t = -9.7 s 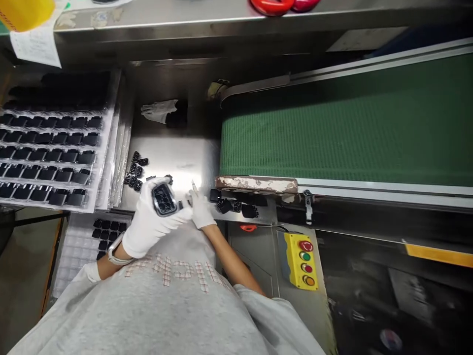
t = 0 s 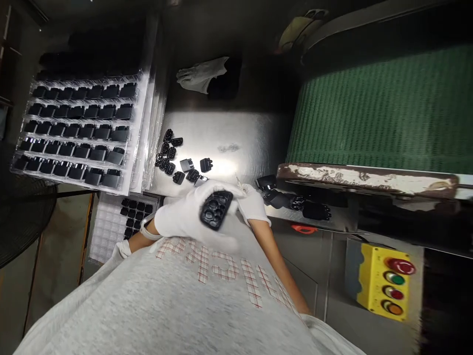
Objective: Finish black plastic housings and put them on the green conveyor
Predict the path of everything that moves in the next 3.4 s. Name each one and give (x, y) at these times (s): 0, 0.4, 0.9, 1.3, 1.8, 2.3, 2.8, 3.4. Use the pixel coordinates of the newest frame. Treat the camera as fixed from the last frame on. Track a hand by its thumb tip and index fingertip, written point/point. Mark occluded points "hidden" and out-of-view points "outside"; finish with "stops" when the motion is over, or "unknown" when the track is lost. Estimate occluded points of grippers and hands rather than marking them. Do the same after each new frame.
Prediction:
cream utility knife: (240, 183) (246, 194) (242, 195) (231, 189) (260, 224) (253, 223) (244, 222) (241, 177)
black plastic housing: (216, 209) (220, 191) (216, 182) (201, 146) stops
black plastic housing: hidden hidden hidden (224, 193) (255, 189) (219, 198) (212, 206) (211, 198)
left hand: (252, 234)/(227, 192) (238, 216)/(222, 169) (231, 195)/(221, 172) (204, 148)/(202, 144) (238, 193)/(239, 155) (238, 208)/(221, 184) (223, 212)/(217, 193) (236, 215)/(212, 185)
right hand: (236, 186)/(234, 192) (218, 185)/(230, 195) (221, 182)/(226, 192) (218, 190)/(227, 189) (255, 177)/(237, 195) unknown

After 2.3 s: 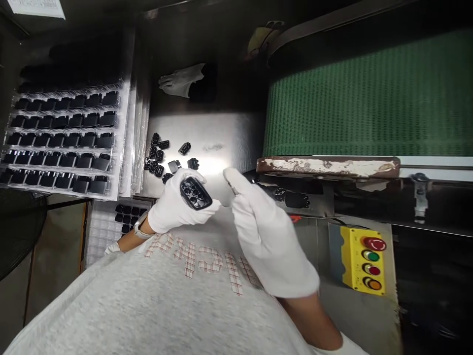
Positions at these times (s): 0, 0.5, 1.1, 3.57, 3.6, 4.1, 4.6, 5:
cream utility knife: (230, 214) (217, 213) (226, 175) hidden hidden hidden (109, 238) hidden
black plastic housing: (195, 193) (187, 200) (188, 193) hidden hidden hidden hidden hidden
black plastic housing: (98, 185) (98, 185) (98, 185) (98, 185) (98, 185) (110, 191) (76, 222) (78, 231)
left hand: (217, 202)/(200, 181) (203, 206)/(196, 190) (213, 208)/(191, 183) unknown

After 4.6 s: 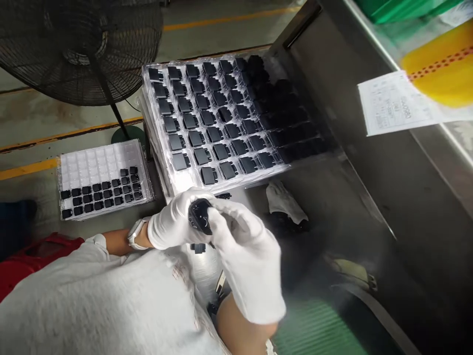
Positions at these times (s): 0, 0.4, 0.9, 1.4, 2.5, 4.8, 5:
black plastic housing: (201, 216) (203, 234) (204, 238) (210, 236) (206, 224) (190, 176) (190, 176)
right hand: (208, 210)/(204, 207) (213, 234)/(204, 221) unknown

